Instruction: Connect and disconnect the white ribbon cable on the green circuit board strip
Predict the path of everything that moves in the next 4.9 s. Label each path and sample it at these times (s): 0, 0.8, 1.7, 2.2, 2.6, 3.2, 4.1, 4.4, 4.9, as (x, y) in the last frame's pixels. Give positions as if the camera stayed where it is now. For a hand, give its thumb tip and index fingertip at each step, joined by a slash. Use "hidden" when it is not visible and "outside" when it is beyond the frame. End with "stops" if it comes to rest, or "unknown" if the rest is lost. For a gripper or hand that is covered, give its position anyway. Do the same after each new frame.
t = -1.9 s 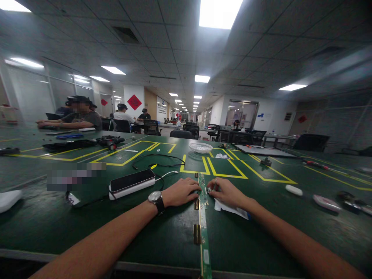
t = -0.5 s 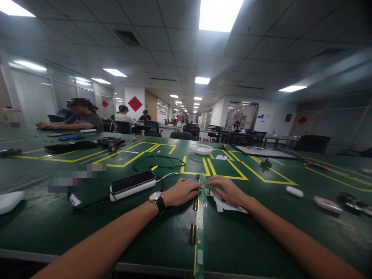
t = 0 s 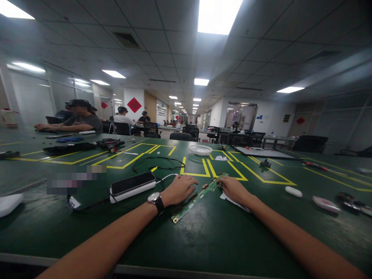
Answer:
green circuit board strip: (201, 195) (208, 187) (199, 216) (199, 216) (199, 216) (199, 215) stops
white ribbon cable: (234, 201) (234, 201) (238, 204) (238, 202) (237, 205) (225, 212) (222, 210) (223, 210) (226, 210)
left hand: (195, 188)/(199, 186) (195, 191)/(200, 190) (198, 196)/(203, 195) (197, 195)/(202, 192) (196, 194)/(200, 192) (198, 196)/(200, 192) (198, 196)/(201, 193) (198, 196)/(201, 192) (197, 187)/(200, 185)
right hand: (224, 185)/(216, 185) (225, 183)/(222, 183) (226, 191)/(222, 187) (228, 190)/(224, 186) (222, 191)/(217, 188) (209, 195)/(204, 190) (208, 196)/(203, 193) (208, 197)/(206, 196) (211, 193)/(200, 194)

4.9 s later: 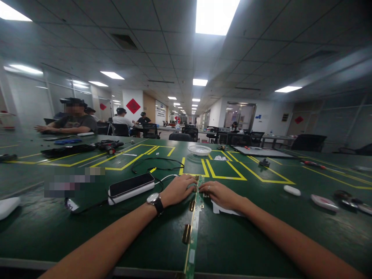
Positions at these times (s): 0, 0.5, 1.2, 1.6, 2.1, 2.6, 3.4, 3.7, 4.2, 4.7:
green circuit board strip: (196, 213) (207, 185) (204, 186) (197, 212) (197, 214) (197, 214) (196, 213) (196, 212) (196, 211) (205, 188)
white ribbon cable: (223, 209) (234, 197) (234, 197) (234, 197) (238, 204) (223, 211) (220, 209) (220, 209) (221, 209) (236, 202)
left hand: (195, 188)/(198, 185) (193, 188)/(196, 186) (194, 189)/(197, 188) (197, 197)/(202, 192) (197, 198)/(201, 193) (197, 198)/(201, 193) (197, 198)/(202, 194) (197, 198)/(202, 194) (192, 188)/(197, 185) (197, 194)/(203, 195)
right hand: (209, 193)/(198, 194) (229, 182)/(225, 182) (223, 184)/(218, 182) (210, 195)/(199, 193) (224, 188)/(220, 185) (208, 194)/(204, 188) (208, 195)/(200, 188) (207, 195)/(200, 190) (209, 194)/(198, 193) (224, 182)/(220, 181)

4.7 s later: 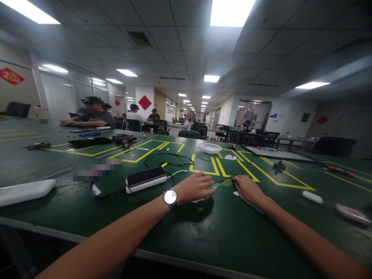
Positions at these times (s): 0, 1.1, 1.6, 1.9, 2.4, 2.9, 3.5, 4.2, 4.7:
green circuit board strip: (216, 186) (212, 190) (212, 208) (212, 208) (212, 207) (211, 207) (210, 207) (226, 179) (227, 177)
white ribbon cable: (246, 201) (246, 201) (251, 203) (253, 204) (239, 208) (233, 204) (238, 203) (260, 198) (260, 198)
left hand: (209, 191)/(215, 193) (208, 189)/(213, 189) (212, 197)/(216, 193) (214, 199)/(216, 193) (214, 200)/(217, 192) (213, 199)/(217, 193) (212, 196)/(216, 192) (208, 188)/(212, 184) (205, 190)/(209, 188)
right hand: (236, 182)/(231, 180) (230, 186)/(225, 183) (226, 189)/(217, 188) (239, 189)/(237, 187) (223, 191)/(219, 187) (221, 190)/(218, 188) (225, 187)/(216, 186) (246, 181)/(243, 182) (250, 180)/(248, 179)

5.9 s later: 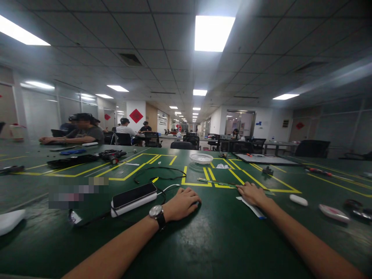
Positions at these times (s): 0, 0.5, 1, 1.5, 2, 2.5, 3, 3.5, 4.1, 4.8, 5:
white power bank with phone on top: (134, 199) (134, 199) (134, 199) (134, 199) (134, 199) (134, 199) (134, 199) (134, 198) (128, 197) (117, 198) (117, 198)
left hand: (198, 206)/(202, 204) (199, 205)/(204, 201) (199, 205)/(203, 201) (200, 205)/(202, 201) (199, 206)/(202, 201) (198, 205)/(201, 200) (186, 195)/(188, 190) (182, 191)/(183, 187) (175, 188)/(178, 187) (165, 185)/(167, 184) (166, 183)/(167, 182)
right hand: (238, 188)/(236, 186) (235, 183)/(233, 178) (278, 210)/(262, 201) (237, 180)/(238, 179) (232, 189)/(232, 186) (233, 186)/(234, 185) (233, 188)/(235, 187) stops

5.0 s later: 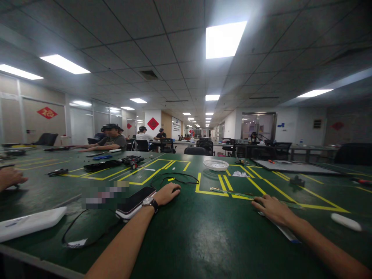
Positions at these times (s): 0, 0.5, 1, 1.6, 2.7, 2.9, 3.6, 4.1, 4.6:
green circuit board strip: (237, 195) (218, 231) (220, 249) (218, 247) (217, 250) (214, 249) (213, 247) (215, 223) (231, 201)
white ribbon cable: (281, 229) (281, 229) (279, 227) (249, 242) (235, 240) (235, 239) (234, 241) (248, 233) (248, 233)
left hand: (180, 191)/(181, 190) (205, 204)/(210, 200) (215, 220)/(210, 208) (218, 230)/(219, 208) (219, 231)/(220, 207) (218, 231)/(221, 207) (218, 233)/(220, 205) (205, 202)/(207, 191) (201, 207)/(202, 196)
right hand: (253, 202)/(253, 200) (228, 235)/(221, 227) (263, 207)/(268, 208) (228, 221)/(226, 215) (222, 221)/(220, 219) (223, 222)/(221, 220) (223, 221)/(220, 221) (236, 210)/(225, 208) (257, 202)/(257, 206)

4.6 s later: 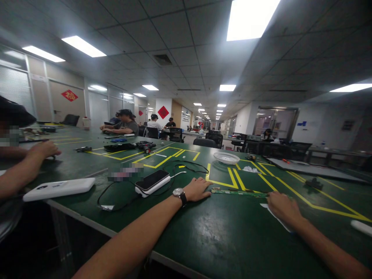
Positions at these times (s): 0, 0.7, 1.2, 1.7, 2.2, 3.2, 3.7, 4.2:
green circuit board strip: (241, 193) (244, 192) (245, 192) (245, 192) (229, 206) (227, 220) (229, 222) (233, 228)
white ribbon cable: (276, 217) (276, 217) (276, 217) (276, 217) (276, 217) (282, 219) (282, 221) (276, 231)
left hand: (212, 194)/(214, 184) (212, 195)/(214, 188) (212, 195)/(215, 188) (212, 195)/(215, 187) (213, 191)/(215, 186) (224, 208)/(228, 201) (225, 209)/(231, 203) (228, 213)/(233, 207)
right hand: (269, 197)/(269, 202) (266, 195)/(263, 194) (265, 195)/(265, 194) (261, 195)/(257, 193) (243, 206)/(235, 198) (261, 205)/(257, 204) (260, 204)/(258, 203) (242, 211)/(242, 209)

